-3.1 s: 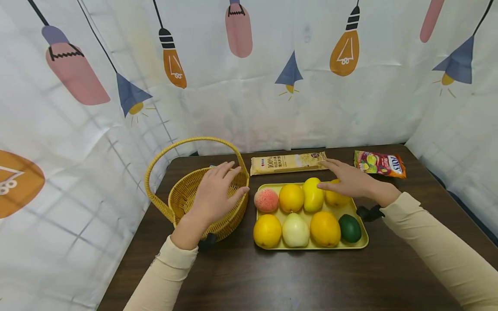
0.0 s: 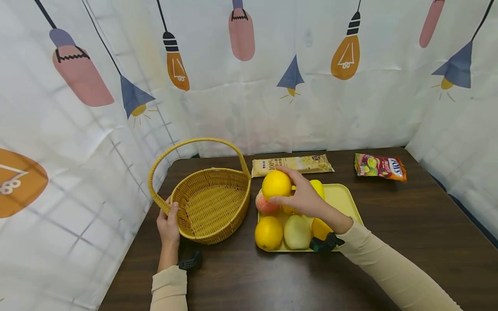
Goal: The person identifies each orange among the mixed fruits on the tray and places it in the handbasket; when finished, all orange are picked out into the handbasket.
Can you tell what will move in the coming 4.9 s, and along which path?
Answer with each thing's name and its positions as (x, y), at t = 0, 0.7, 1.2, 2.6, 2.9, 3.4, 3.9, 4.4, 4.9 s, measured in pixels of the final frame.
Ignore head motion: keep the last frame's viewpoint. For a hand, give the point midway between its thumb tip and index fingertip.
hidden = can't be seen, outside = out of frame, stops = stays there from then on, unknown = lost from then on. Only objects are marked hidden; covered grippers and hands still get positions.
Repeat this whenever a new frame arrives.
orange: (276, 186) (239, 195) (221, 202) (197, 193) (195, 195) (197, 199) (194, 206) (194, 207) (201, 204)
right hand: (266, 184) (228, 194) (209, 200) (184, 191) (182, 193) (184, 198) (185, 200) (185, 202) (191, 198)

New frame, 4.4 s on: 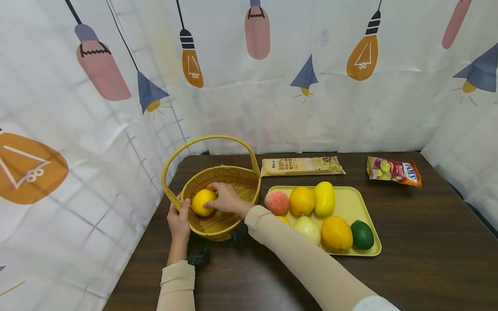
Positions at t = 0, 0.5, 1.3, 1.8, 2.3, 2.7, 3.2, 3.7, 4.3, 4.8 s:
orange: (284, 220) (284, 220) (284, 220) (284, 220) (276, 234) (276, 234) (276, 235) (275, 235) (268, 230) (271, 219)
right hand: (195, 198) (202, 194) (241, 211) (259, 218) (259, 228) (261, 234) (263, 240) (264, 238) (256, 232) (259, 222)

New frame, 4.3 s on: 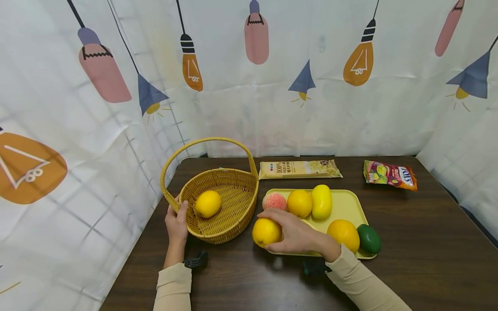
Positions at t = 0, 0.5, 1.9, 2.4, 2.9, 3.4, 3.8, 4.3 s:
orange: (266, 232) (269, 221) (229, 213) (219, 214) (215, 216) (212, 219) stops
right hand: (254, 234) (257, 224) (217, 212) (207, 213) (203, 215) (199, 220) stops

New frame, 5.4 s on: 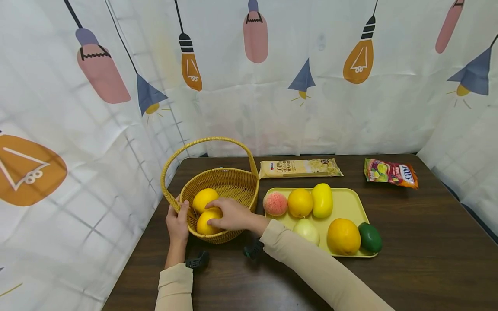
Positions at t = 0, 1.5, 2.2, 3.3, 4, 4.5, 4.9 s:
right hand: (197, 218) (273, 220) (315, 212) (306, 235) (303, 240) (308, 235) (316, 235)

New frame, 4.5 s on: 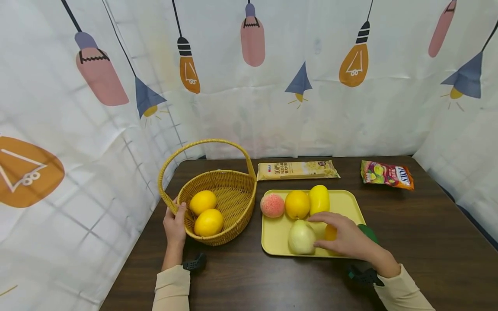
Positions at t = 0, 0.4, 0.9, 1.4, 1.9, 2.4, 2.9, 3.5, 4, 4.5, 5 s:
orange: (331, 235) (331, 235) (336, 237) (339, 238) (335, 221) (315, 204) (279, 200) (260, 198) (246, 197) (236, 199) (228, 196)
right hand: (305, 236) (312, 236) (320, 238) (327, 238) (326, 220) (307, 205) (269, 202) (248, 198) (234, 196) (223, 198) (215, 195)

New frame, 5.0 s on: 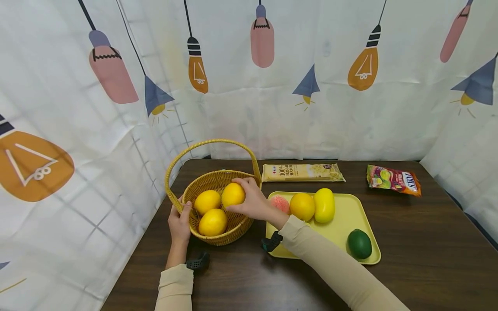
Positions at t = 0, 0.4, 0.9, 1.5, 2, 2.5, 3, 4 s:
right hand: (220, 195) (217, 195) (216, 197) (217, 198) (223, 201) (247, 201) (278, 192) (295, 195)

